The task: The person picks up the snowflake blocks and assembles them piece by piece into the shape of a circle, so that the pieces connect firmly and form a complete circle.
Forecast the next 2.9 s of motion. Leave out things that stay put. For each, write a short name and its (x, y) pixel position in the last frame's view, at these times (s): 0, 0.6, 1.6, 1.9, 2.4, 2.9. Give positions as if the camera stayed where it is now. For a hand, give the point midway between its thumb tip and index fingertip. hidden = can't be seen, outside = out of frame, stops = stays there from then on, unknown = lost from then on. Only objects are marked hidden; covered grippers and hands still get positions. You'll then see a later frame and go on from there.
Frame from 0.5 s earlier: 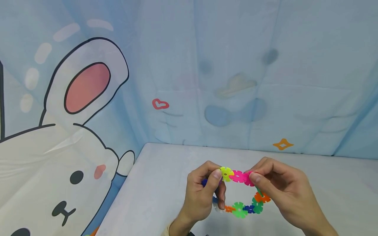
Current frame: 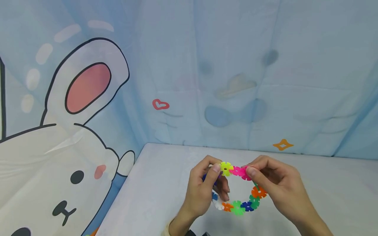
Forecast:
ring of multicolored snowflake blocks: (236, 188) (243, 160) (243, 182) stops
left hand: (231, 165) (236, 165) (238, 177) stops
right hand: (258, 170) (269, 149) (272, 189) (274, 186) (275, 182) (277, 183)

